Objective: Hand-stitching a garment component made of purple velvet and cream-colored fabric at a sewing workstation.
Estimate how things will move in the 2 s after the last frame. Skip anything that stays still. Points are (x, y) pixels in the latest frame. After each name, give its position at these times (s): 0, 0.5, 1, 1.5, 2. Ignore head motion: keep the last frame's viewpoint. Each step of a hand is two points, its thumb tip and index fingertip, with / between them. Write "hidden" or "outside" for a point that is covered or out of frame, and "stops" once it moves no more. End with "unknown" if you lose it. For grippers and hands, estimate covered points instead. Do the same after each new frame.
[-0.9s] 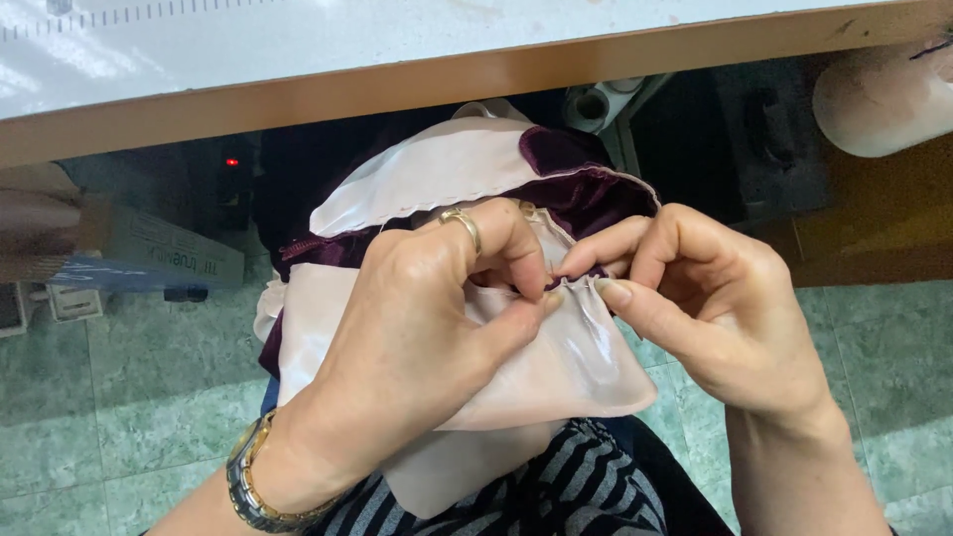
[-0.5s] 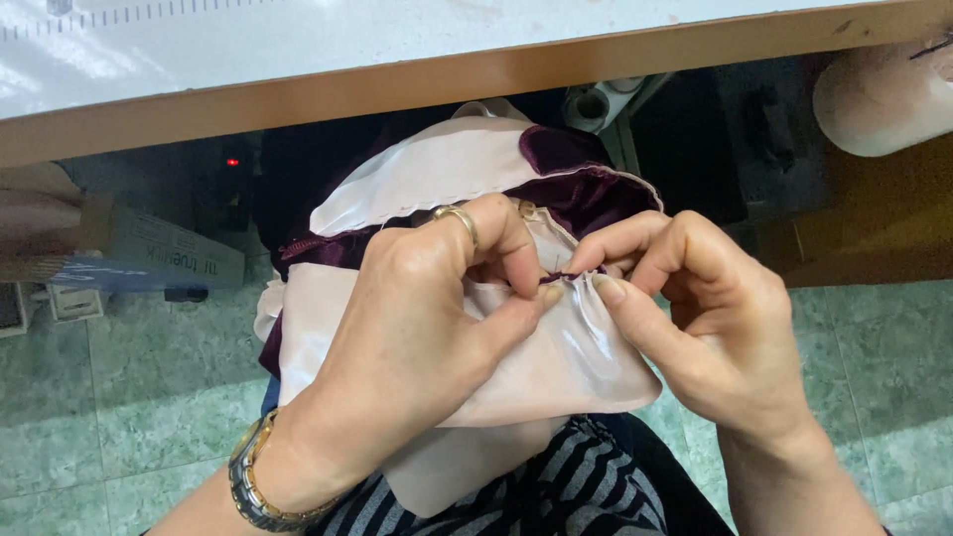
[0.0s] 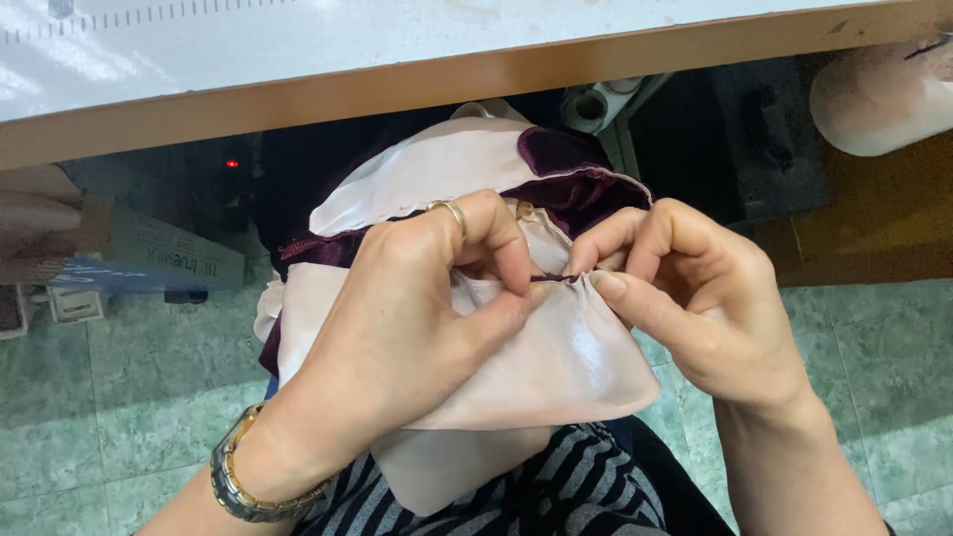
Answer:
purple velvet and cream garment piece: (514, 299) (517, 310) (490, 330) (485, 326) (476, 308)
left hand: (529, 293)/(513, 293) (544, 295)/(512, 309) (537, 323)/(473, 330) (529, 318)/(464, 330) (521, 291)/(480, 323)
right hand: (603, 280)/(636, 296) (608, 287)/(641, 295) (581, 313)/(606, 315) (567, 295)/(569, 305) (550, 307)/(537, 289)

